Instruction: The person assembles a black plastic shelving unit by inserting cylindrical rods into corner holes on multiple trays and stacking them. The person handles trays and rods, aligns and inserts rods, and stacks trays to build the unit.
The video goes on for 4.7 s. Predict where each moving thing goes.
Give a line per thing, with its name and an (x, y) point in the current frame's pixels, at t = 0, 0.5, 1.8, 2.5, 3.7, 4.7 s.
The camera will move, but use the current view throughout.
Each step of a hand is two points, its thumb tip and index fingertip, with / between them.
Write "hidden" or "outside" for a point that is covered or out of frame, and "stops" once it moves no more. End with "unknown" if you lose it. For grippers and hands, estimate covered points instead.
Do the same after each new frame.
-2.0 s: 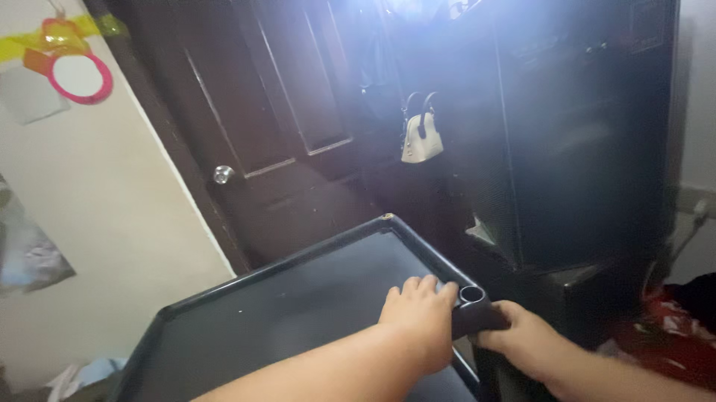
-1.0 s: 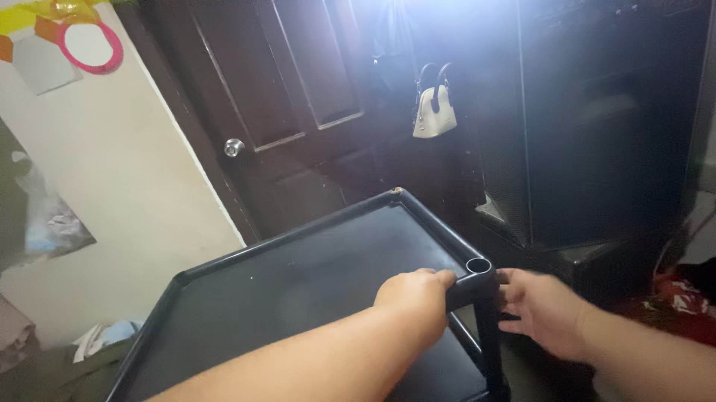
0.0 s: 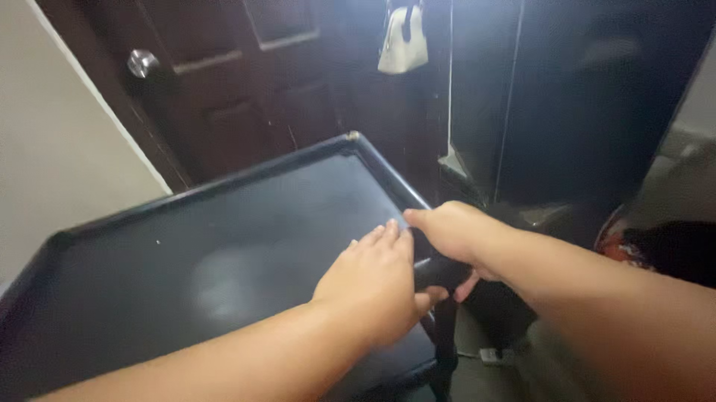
black plastic tray: (229, 274) (203, 300) (244, 270) (262, 249) (307, 236) (312, 247)
left hand: (439, 303)/(400, 235) (445, 279)/(402, 237) (371, 289)/(367, 235) (369, 152)/(353, 133) (367, 161)/(366, 167) (370, 134)/(372, 154)
right hand: (409, 215)/(421, 239) (408, 222)/(420, 240) (449, 215)/(471, 225) (406, 159)/(393, 173) (375, 135)/(366, 164) (363, 139)/(365, 165)

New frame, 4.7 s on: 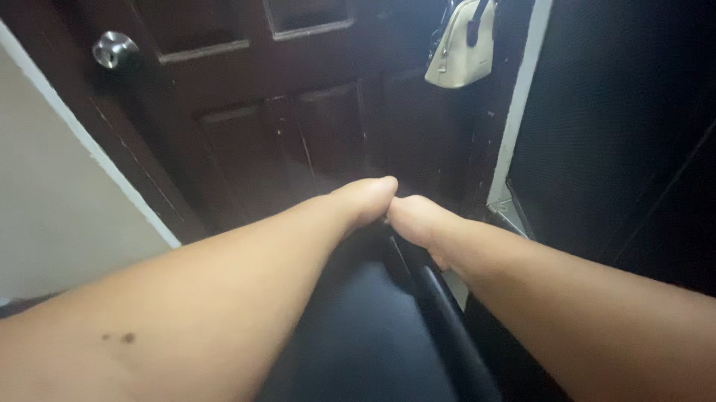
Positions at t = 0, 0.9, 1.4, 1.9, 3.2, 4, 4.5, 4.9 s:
black plastic tray: (285, 363) outside outside outside outside outside outside outside
left hand: (393, 183)/(393, 203) outside/(405, 321) outside/(527, 351) outside/(525, 348) outside outside outside outside
right hand: (381, 200)/(379, 230) (471, 254)/(453, 312) (538, 362)/(512, 361) (530, 371)/(524, 346) outside outside outside outside

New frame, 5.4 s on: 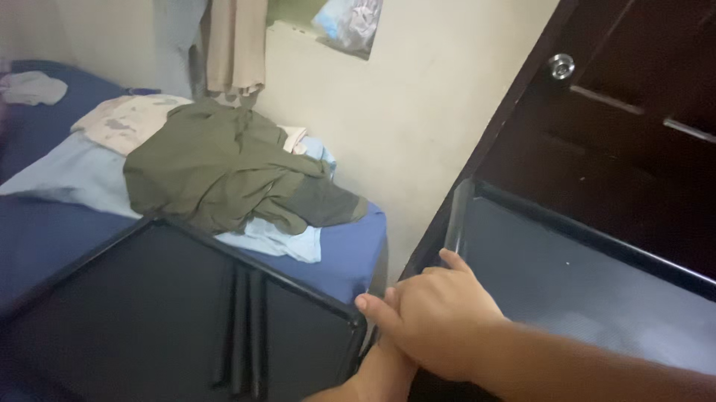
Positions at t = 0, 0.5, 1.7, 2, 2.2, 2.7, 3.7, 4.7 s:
black plastic tray: (599, 301) (597, 306) (555, 293) (558, 285) (555, 276) (542, 284) (561, 300) (536, 306)
left hand: (388, 298)/(434, 297) (391, 291)/(443, 296) (511, 245)/(453, 218) (507, 253)/(461, 196) (514, 248)/(468, 193) (516, 247)/(465, 205) (440, 346)/(427, 323) outside/(282, 374)
right hand: (362, 298)/(405, 332) (367, 304)/(418, 340) (422, 171)/(439, 192) (422, 186)/(434, 192) (430, 189)/(443, 195) (435, 180)/(443, 200) (393, 341)/(374, 308) (378, 305)/(402, 319)

